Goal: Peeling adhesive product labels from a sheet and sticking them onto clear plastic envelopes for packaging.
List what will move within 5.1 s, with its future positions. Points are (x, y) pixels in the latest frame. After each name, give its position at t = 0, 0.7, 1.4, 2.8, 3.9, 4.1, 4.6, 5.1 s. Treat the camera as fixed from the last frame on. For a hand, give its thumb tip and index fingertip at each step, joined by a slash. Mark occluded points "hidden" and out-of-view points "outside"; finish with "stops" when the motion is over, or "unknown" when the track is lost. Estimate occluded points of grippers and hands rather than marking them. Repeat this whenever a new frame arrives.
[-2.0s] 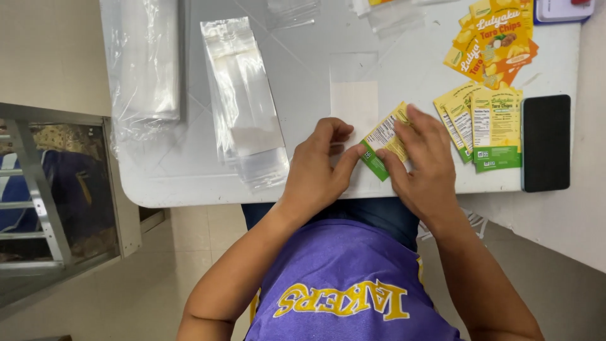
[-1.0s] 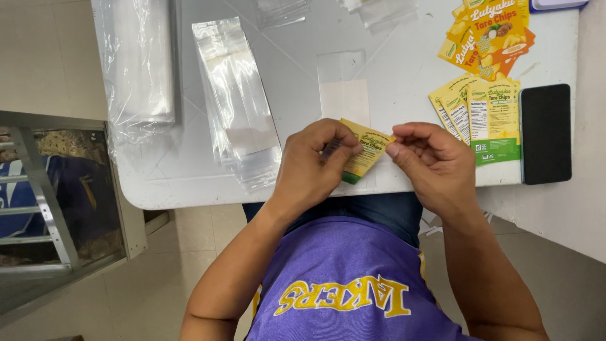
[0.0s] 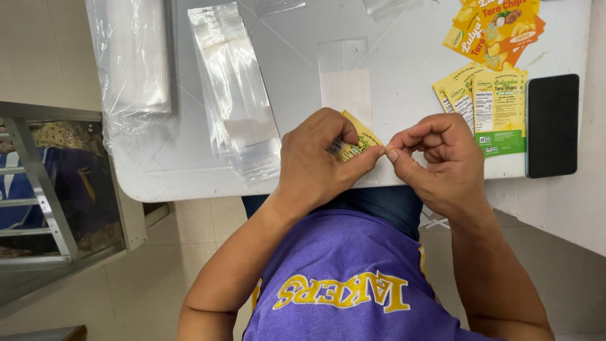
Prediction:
yellow and green taro chips label: (352, 140) (353, 139) (353, 139) (336, 109) (347, 127) (346, 128) (348, 129) (351, 130)
left hand: (381, 147)/(351, 144) (377, 142)/(350, 143) (379, 145)/(350, 143) (356, 137)/(361, 128) (379, 139)/(353, 123) stops
right hand: (392, 153)/(414, 133) (388, 149)/(410, 133) (392, 151)/(417, 133) (403, 125)/(422, 113) (392, 149)/(419, 126) (389, 149)/(418, 127) (386, 145)/(415, 127) (388, 142)/(417, 130)

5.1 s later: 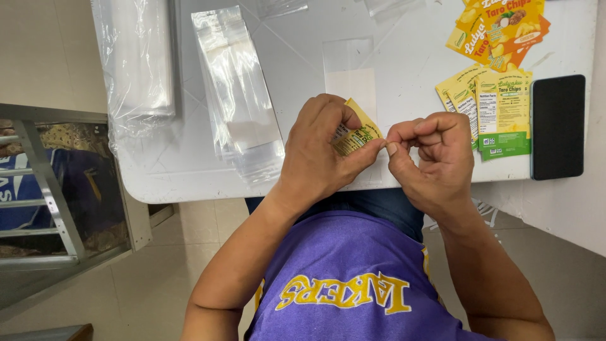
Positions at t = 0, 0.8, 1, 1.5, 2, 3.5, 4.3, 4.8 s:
yellow and green taro chips label: (353, 133) (370, 109) (369, 109) (381, 108) (368, 149) (353, 103) stops
left hand: (380, 139)/(353, 129) (385, 146)/(390, 143) (382, 143)/(388, 142) (384, 139)/(384, 147) (348, 129)/(355, 130) (350, 116)/(346, 95) stops
right hand: (390, 144)/(419, 132) (400, 137)/(435, 131) (397, 135)/(423, 137) (398, 140)/(424, 142) (364, 170)/(359, 145) (369, 116)/(383, 116) stops

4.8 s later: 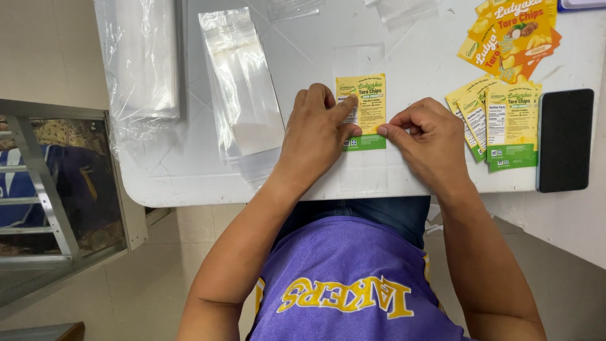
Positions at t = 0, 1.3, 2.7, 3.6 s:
yellow and green taro chips label: (362, 112) (361, 112) (364, 91) (356, 113)
white label backing paper: hidden hidden (360, 104) (374, 233)
left hand: (361, 126)/(353, 98) (359, 123)/(351, 92) (360, 98)/(325, 47) (359, 218)/(365, 214)
right hand: (380, 125)/(392, 125) (380, 126)/(391, 125) (370, 85)/(367, 79) (336, 145)/(369, 85)

